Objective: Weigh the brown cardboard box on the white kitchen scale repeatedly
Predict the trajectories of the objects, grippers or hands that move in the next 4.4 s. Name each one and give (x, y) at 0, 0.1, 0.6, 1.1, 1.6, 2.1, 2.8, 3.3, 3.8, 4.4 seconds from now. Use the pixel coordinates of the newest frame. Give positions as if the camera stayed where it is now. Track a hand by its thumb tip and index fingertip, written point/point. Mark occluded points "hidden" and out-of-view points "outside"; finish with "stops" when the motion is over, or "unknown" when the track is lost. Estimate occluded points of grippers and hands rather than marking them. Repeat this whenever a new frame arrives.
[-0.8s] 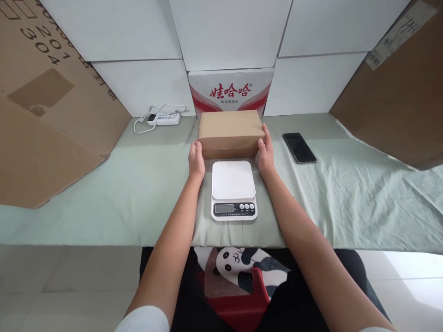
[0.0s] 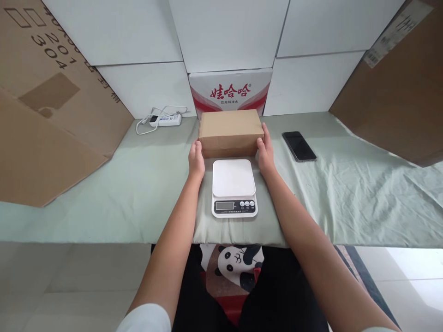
small plain brown cardboard box: (230, 133) (230, 133) (236, 127) (237, 158) (238, 160) (235, 122) (232, 135) (232, 135) (231, 135) (231, 130)
left hand: (196, 139)/(202, 138) (197, 139)/(204, 138) (194, 153)/(204, 144) (190, 182)/(201, 167) (191, 184)/(200, 168) (188, 147)/(199, 141) unknown
right hand: (258, 139)/(260, 123) (256, 139)/(260, 123) (272, 149)/(277, 121) (273, 175)/(275, 149) (279, 178)/(279, 152) (281, 139)/(277, 111) (260, 140)/(262, 121) (264, 138)/(265, 123) (258, 139)/(259, 124) (260, 143)/(265, 119)

